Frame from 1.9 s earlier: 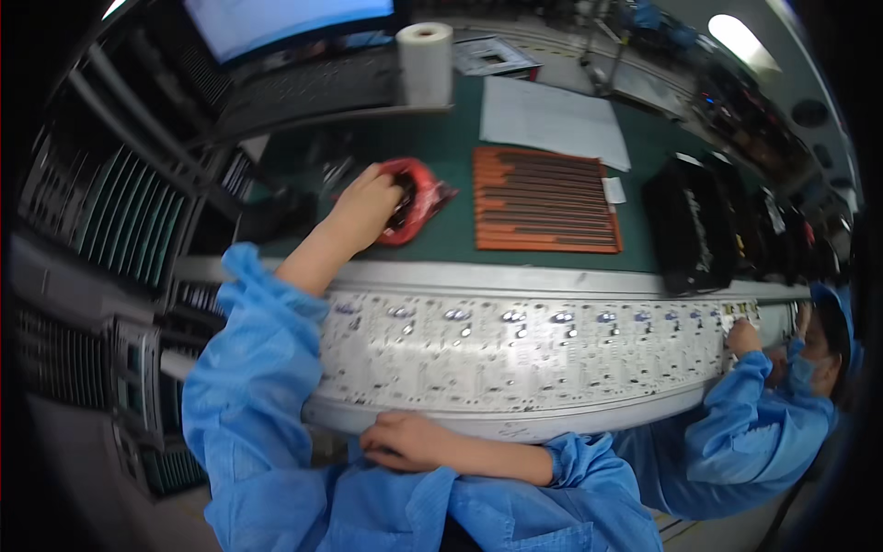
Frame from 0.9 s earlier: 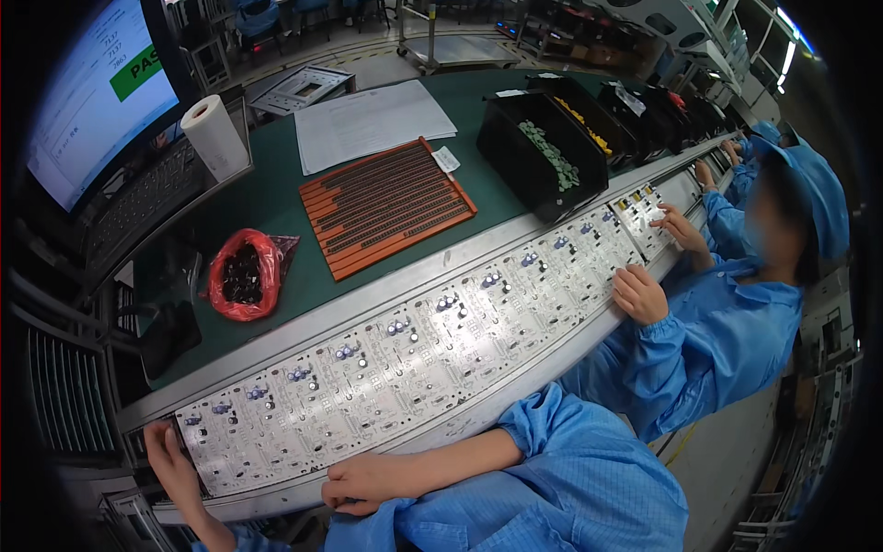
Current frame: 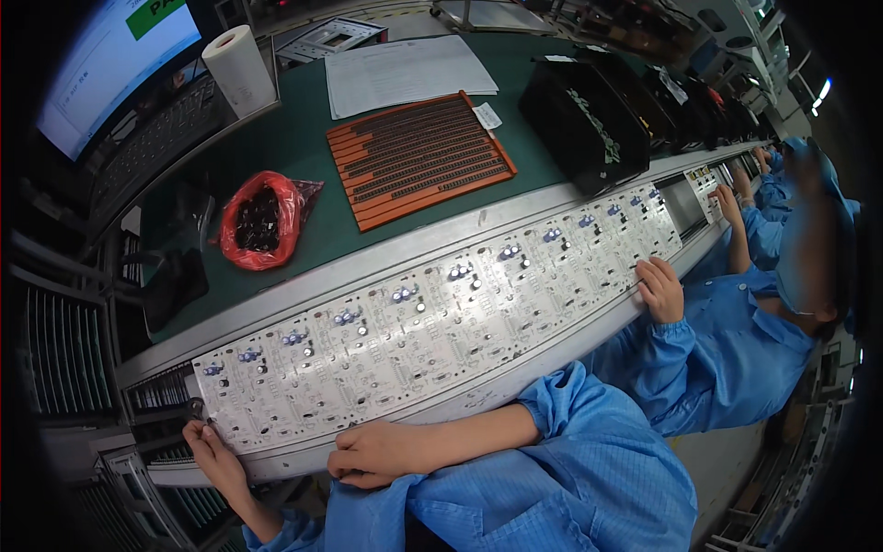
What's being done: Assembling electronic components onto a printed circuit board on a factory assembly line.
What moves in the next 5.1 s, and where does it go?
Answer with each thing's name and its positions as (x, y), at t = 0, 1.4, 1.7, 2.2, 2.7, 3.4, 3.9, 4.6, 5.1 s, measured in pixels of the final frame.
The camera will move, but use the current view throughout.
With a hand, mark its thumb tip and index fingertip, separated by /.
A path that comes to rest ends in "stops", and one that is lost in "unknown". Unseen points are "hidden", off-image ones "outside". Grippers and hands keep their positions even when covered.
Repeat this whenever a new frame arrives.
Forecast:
left hand: (203, 425)/(202, 422) (191, 349)/(194, 342) (208, 326)/(212, 322) (192, 277)/(198, 271) (187, 301)/(190, 291) stops
right hand: (352, 483)/(341, 471) (276, 379)/(267, 369) (256, 367)/(249, 354) (254, 360)/(247, 349) (250, 357)/(243, 350) (251, 358)/(248, 351) stops

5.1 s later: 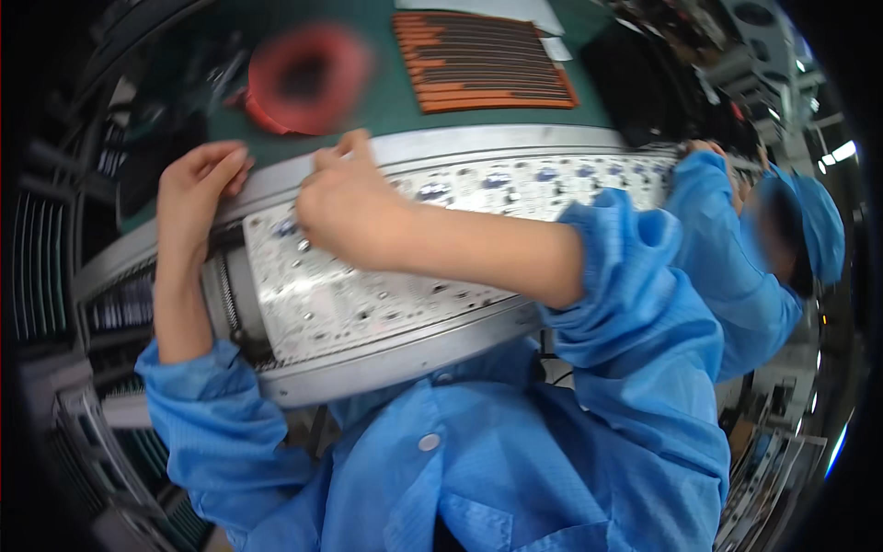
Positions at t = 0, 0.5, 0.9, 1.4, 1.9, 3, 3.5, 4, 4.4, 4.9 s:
left hand: (241, 153)/(243, 148) (246, 149)/(247, 146) (241, 142)/(244, 138) (222, 162)/(223, 158) (229, 162)/(230, 158) unknown
right hand: (326, 225)/(331, 222) (335, 233)/(334, 228) (691, 49)/(696, 42) (638, 97)/(645, 87) (638, 95)/(638, 91) (641, 78)/(633, 64) (548, 160)/(542, 140) (540, 162)/(536, 141) (665, 65)/(667, 57) (652, 87)/(647, 86)

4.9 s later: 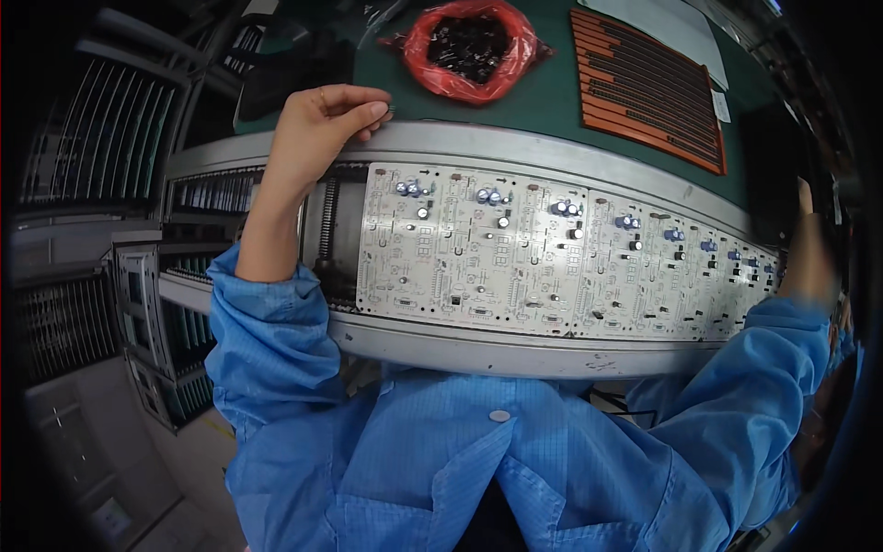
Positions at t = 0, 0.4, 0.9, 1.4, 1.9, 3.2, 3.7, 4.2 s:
green disc capacitor: hidden hidden (653, 199) (604, 203) (565, 186) (548, 189) stops
green disc capacitor: hidden hidden hidden hidden hidden (642, 174) (616, 200) (613, 203)
right hand: (788, 174)/(783, 171) (824, 163)/(821, 153) (662, 201)/(656, 187) (619, 209)/(616, 198) (580, 190)/(575, 178) (653, 170)/(645, 151) (627, 199)/(621, 188) (636, 196)/(627, 181)

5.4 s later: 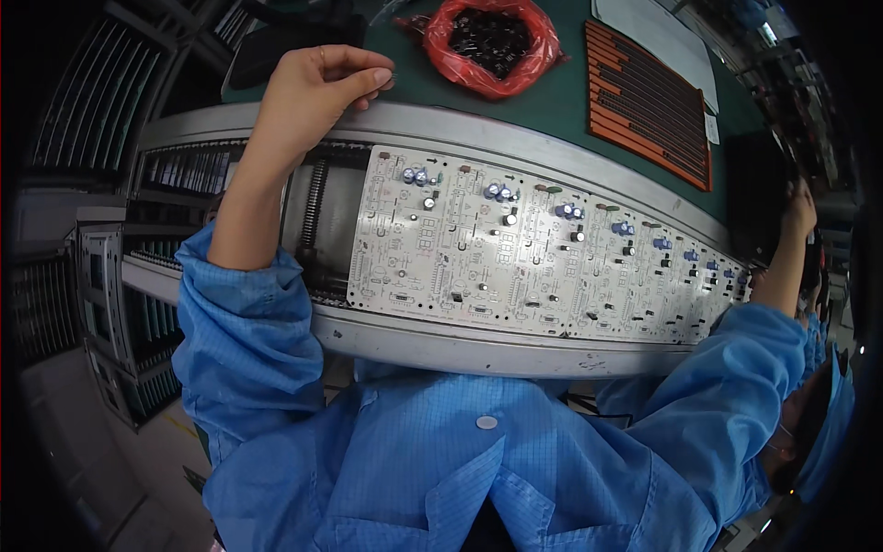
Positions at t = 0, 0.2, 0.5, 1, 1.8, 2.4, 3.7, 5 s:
small black electronic component: (393, 73) (387, 78) (392, 74) (400, 66) (404, 71) (398, 64) (391, 77) (417, 106)
green disc capacitor: hidden hidden (513, 146) (475, 162) (479, 170) stops
green disc capacitor: hidden hidden hidden hidden (452, 115) (388, 152) (396, 156) (396, 156)
left hand: (387, 76)/(388, 66) (380, 80)/(382, 70) (386, 77)/(388, 67) (386, 70)/(389, 61) (398, 76)/(399, 65) (386, 70)/(388, 57) (385, 76)/(388, 68) (406, 108)/(413, 96)
right hand: (794, 171)/(792, 168) (777, 104)/(760, 86) (529, 137)/(514, 127) (492, 163)/(487, 149) (467, 133)/(450, 130) (415, 148)/(402, 136) (686, 119)/(687, 112) (667, 192)/(672, 178)

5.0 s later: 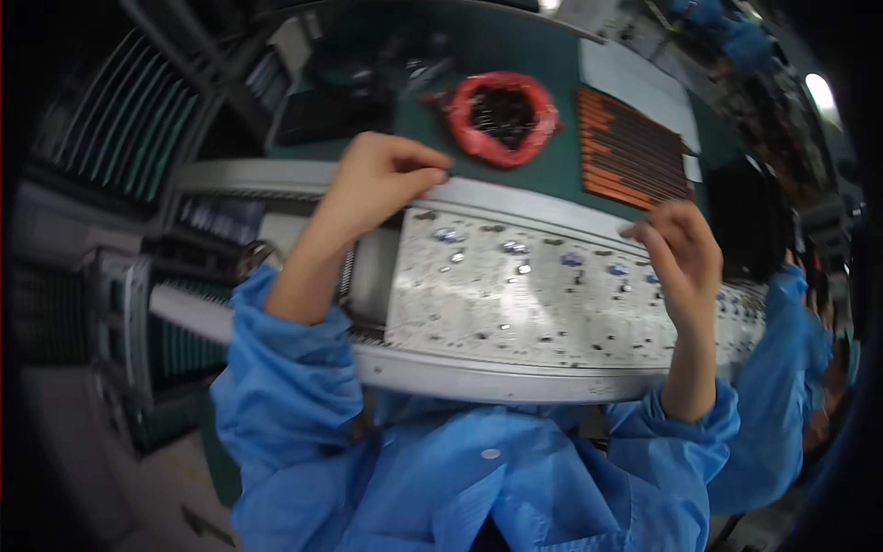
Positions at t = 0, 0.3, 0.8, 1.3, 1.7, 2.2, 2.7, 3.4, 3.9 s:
small black electronic component: (447, 174) (446, 215) (417, 268) (424, 305) (417, 318) (419, 320) (421, 322) hidden hidden
left hand: (439, 176)/(443, 165) (442, 218)/(449, 203) (410, 270)/(417, 261) (410, 310)/(419, 301) (406, 323)/(417, 314) (413, 322)/(421, 313) (406, 329)/(420, 317) (391, 326)/(418, 309) (396, 334)/(405, 319)
right hand: (648, 232)/(651, 220) (613, 294)/(616, 277) (588, 290)/(588, 273) (587, 293)/(588, 274) (589, 291)/(586, 272) (588, 289)/(584, 268) (573, 286)/(569, 268) (447, 413)/(439, 404) (442, 415)/(435, 403)

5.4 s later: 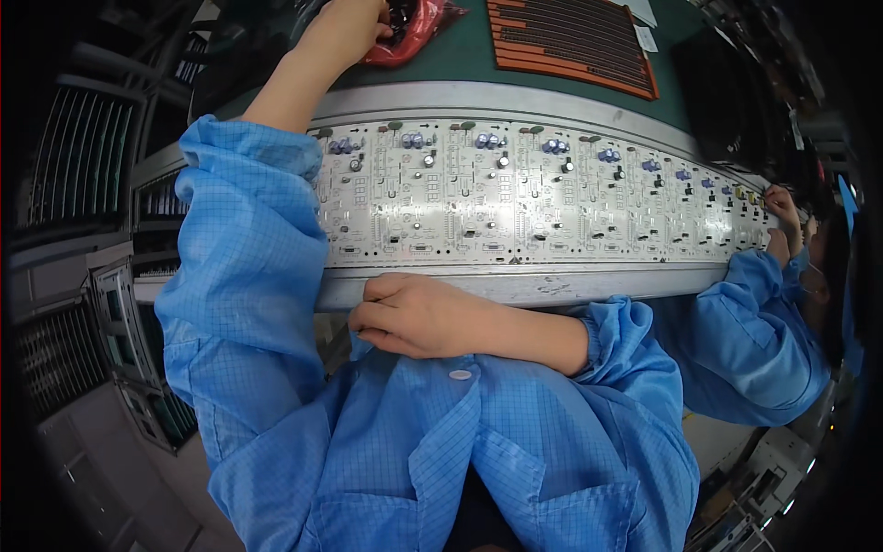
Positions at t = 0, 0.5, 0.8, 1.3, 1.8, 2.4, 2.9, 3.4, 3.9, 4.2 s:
left hand: (381, 26)/(380, 19) (361, 13)/(365, 1) (379, 185)/(412, 150) unknown
right hand: (371, 342)/(364, 328) (362, 346)/(355, 331) (421, 325)/(415, 307) (605, 259)/(610, 242) (599, 258)/(603, 241) (608, 261)/(611, 245) (590, 263)/(591, 251) unknown

